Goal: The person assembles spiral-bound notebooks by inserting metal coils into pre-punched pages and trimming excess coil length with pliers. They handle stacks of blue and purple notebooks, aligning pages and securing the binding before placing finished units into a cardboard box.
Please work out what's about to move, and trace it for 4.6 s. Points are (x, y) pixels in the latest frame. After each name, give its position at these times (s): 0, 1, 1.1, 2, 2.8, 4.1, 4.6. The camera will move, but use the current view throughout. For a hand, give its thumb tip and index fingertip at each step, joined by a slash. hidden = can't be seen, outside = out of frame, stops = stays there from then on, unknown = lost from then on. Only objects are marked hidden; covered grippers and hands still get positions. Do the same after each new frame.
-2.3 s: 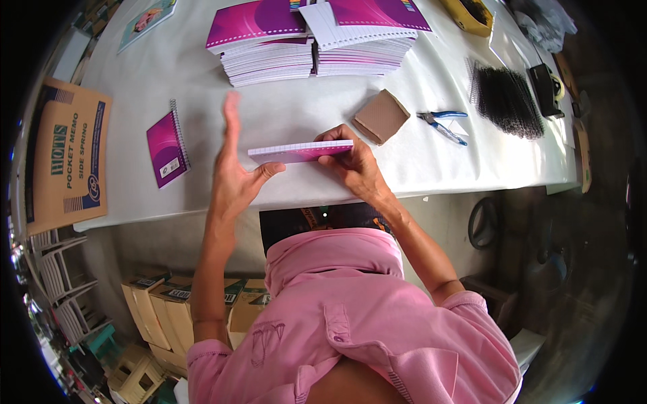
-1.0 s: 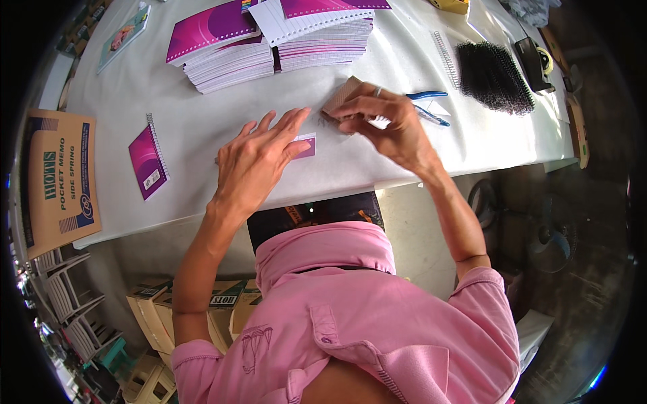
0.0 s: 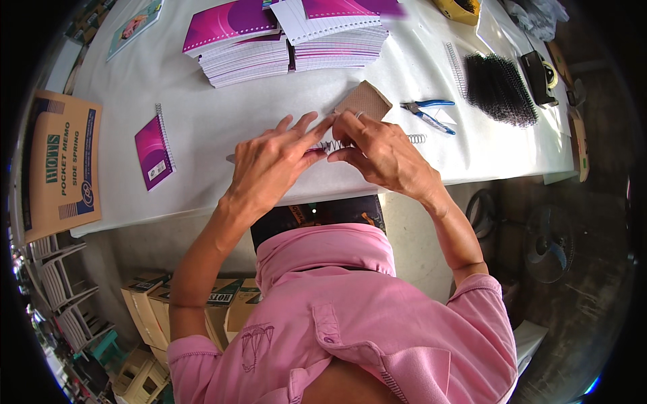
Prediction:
blue-handled cutting pliers: (427, 112) (427, 112) (427, 112) (427, 112) (427, 112) (427, 112) (310, 164)
small brown block: (365, 102) (336, 133) (334, 131) (305, 120) (280, 120) (339, 99) (339, 99)
purple pocket notebook: (303, 153) (297, 159) (299, 155) (292, 145) (289, 144) (287, 141) (284, 117)
black spiral coil: (370, 141) (358, 154) (345, 144) (334, 136) (303, 135) (297, 125) (292, 111)
left hand: (319, 155)/(328, 121) (307, 166)/(296, 111) (306, 165)/(294, 109) (285, 152)/(261, 80) (280, 143)/(240, 89) (266, 155)/(274, 114) (291, 141)/(277, 101)
right hand: (334, 152)/(340, 138) (346, 142)/(318, 134) (335, 143)/(312, 133) (328, 121)/(305, 118) (302, 117)/(285, 115) (409, 117)/(414, 86) (305, 177)/(311, 147)

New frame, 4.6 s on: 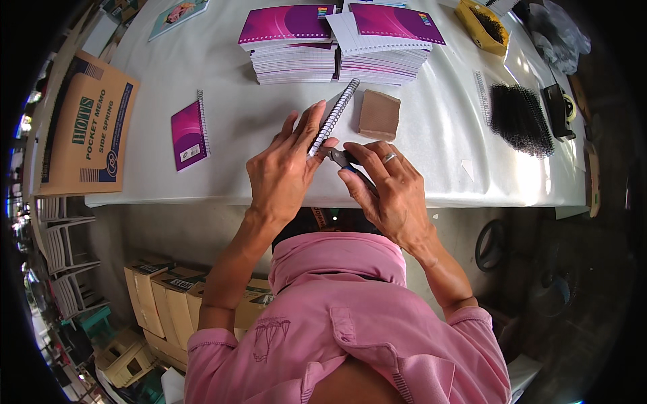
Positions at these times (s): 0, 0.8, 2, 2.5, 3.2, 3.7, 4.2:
blue-handled cutting pliers: (349, 165) (346, 179) (455, 145) stops
purple pocket notebook: (330, 119) (327, 124) (189, 132) stops
purple pocket notebook: (395, 22) (395, 22) (404, 26) (385, 23) (335, 178) (326, 153) (341, 160)
black spiral coil: (335, 116) (329, 122) hidden (173, 147) stops
left hand: (332, 143)/(325, 104) (329, 144)/(322, 105) (189, 131)/(178, 113) (295, 62)/(279, 18) (302, 202)/(344, 209) (320, 160)/(279, 109) (345, 160)/(362, 121)
right hand: (341, 177)/(350, 151) (358, 160)/(349, 174) (424, 19)/(445, 20) (405, 16)/(426, 17) (344, 124)/(323, 110) (333, 165)/(338, 151) (457, 95)/(454, 90)

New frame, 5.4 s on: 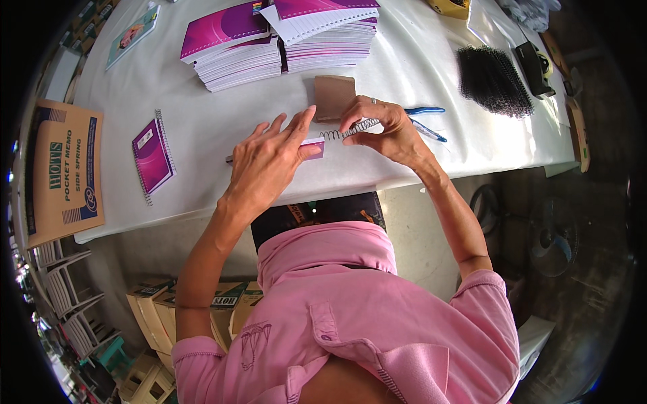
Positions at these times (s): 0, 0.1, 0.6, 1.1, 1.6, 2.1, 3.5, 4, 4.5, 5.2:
blue-handled cutting pliers: (423, 121) (423, 121) (423, 121) (423, 121) (423, 121) (423, 121) (423, 121) (423, 121) (412, 118) (308, 157)
small brown block: (334, 97) (334, 97) (334, 97) (337, 99) (339, 117) (312, 114) (372, 85) (390, 76) stops
purple pocket notebook: (302, 150) (302, 150) (303, 152) (298, 160) (298, 143) (296, 139) (296, 138) (285, 135) (302, 130) (299, 116)
black spiral coil: (350, 129) (349, 128) (335, 138) (357, 150) (358, 133) (335, 132) (300, 123) (288, 127) (311, 117) (304, 110)
left hand: (317, 153)/(311, 106) (317, 153)/(311, 106) (318, 152)/(320, 106) (306, 169)/(309, 114) (298, 154)/(290, 109) (284, 144)/(276, 97) (272, 137)/(271, 97) (272, 140)/(268, 95) (283, 133)/(287, 110) (295, 131)/(287, 103)
right hand: (346, 144)/(339, 131) (346, 144)/(340, 129) (337, 148)/(338, 129) (340, 124)/(333, 101) (349, 123)/(326, 122) (327, 104)/(317, 103) (367, 95)/(368, 76) (302, 130)/(303, 116) (411, 128)/(416, 109) (304, 166)/(312, 140)

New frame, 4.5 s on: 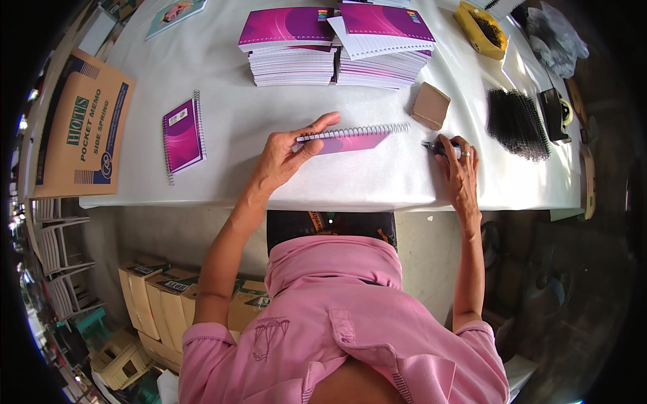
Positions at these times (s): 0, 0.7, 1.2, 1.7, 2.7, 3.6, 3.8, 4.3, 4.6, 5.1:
blue-handled cutting pliers: (441, 148) (354, 168) (351, 166) (355, 182) (400, 146) stops
purple pocket notebook: (343, 141) (346, 128) (345, 128) (341, 132) (187, 132) stops
purple pocket notebook: (286, 26) (286, 26) (286, 26) (286, 26) (287, 28) (336, 153) (326, 155) (347, 157) stops
black spiral coil: (354, 131) (351, 123) (351, 124) (345, 129) (205, 125) stops
left hand: (328, 141)/(331, 120) (340, 141)/(337, 114) (344, 141)/(340, 113) (333, 153)/(330, 121) (307, 52)/(308, 14) (297, 171)/(277, 99) (316, 157)/(282, 107) (347, 161)/(363, 119) (346, 166)/(355, 123) (349, 160)/(354, 123)
right hand: (438, 157)/(445, 141) (345, 176)/(357, 153) (342, 178)/(355, 151) (355, 172)/(349, 182) (372, 48)/(377, 26) (356, 157)/(359, 150) (339, 164)/(342, 151) (488, 89)/(492, 91) (487, 96)/(488, 97) (489, 97)/(489, 95)

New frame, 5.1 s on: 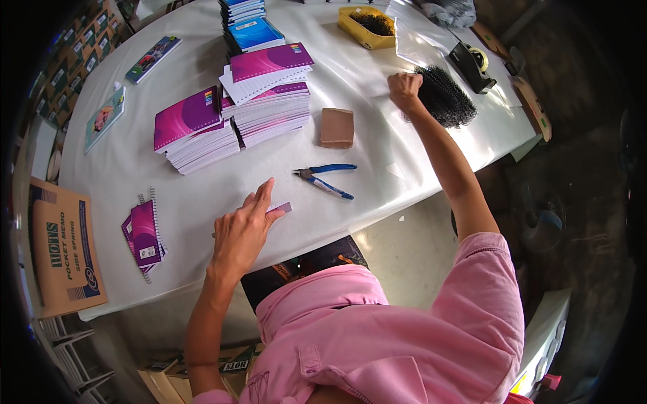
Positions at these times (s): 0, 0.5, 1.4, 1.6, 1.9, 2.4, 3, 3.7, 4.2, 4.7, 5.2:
small brown block: (337, 128) (337, 128) (337, 128) (337, 128) (333, 131) (295, 185) (286, 189) (280, 165) (263, 178) (265, 167) (353, 134)
purple pocket notebook: (276, 211) (271, 200) (264, 199) (266, 198) (273, 219) (264, 213) (260, 212) (251, 204) (250, 204) (252, 205) (243, 204)
black spiral coil: hidden (388, 91) (286, 183) (285, 183) (310, 196) (317, 195) (308, 203) (285, 194) (260, 197) (258, 200) (242, 195)
left hand: (279, 213)/(269, 179) (272, 203)/(266, 173) (269, 197)/(263, 166) (275, 196)/(270, 163) (288, 228)/(289, 193) (265, 222)/(255, 191) (265, 219)/(249, 188) (250, 210)/(229, 159) (249, 205)/(203, 158) (241, 206)/(221, 164) (231, 208)/(226, 166)
right hand: (398, 86)/(398, 84) (386, 82)/(383, 80) (298, 184)/(294, 179) (292, 185)/(295, 176) (318, 161)/(320, 147) (298, 193)/(285, 189) (298, 188)/(279, 188) (275, 168)/(265, 175) (259, 180)/(259, 172) (266, 171)/(269, 168) (270, 191)/(263, 176)

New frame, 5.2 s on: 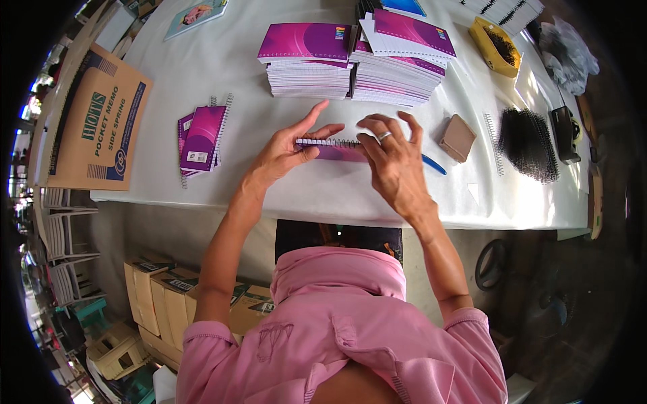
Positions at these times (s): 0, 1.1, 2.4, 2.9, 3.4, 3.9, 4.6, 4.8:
blue-handled cutting pliers: (432, 164) (349, 175) (404, 143) stops
purple pocket notebook: (334, 151) (340, 127) (182, 121) (195, 144) (201, 139) stops
purple pocket notebook: (305, 41) (305, 41) (305, 41) (305, 41) (305, 41) (302, 45) (325, 156) (323, 158)
black spiral coil: (336, 143) (344, 123) (170, 132) (219, 129) stops
left hand: (321, 150)/(328, 108) (313, 154)/(330, 106) (167, 116)/(162, 98) (191, 149)/(178, 127) (189, 149)/(179, 127) (215, 134)/(197, 106) (317, 168)/(319, 127) (321, 164)/(302, 104)
right hand: (364, 152)/(365, 134) (346, 190)/(350, 159) (209, 141)/(198, 137) (226, 126)/(214, 108) (231, 129)/(221, 123) (317, 67)/(301, 48) (347, 162)/(351, 146) (335, 164)/(340, 150)

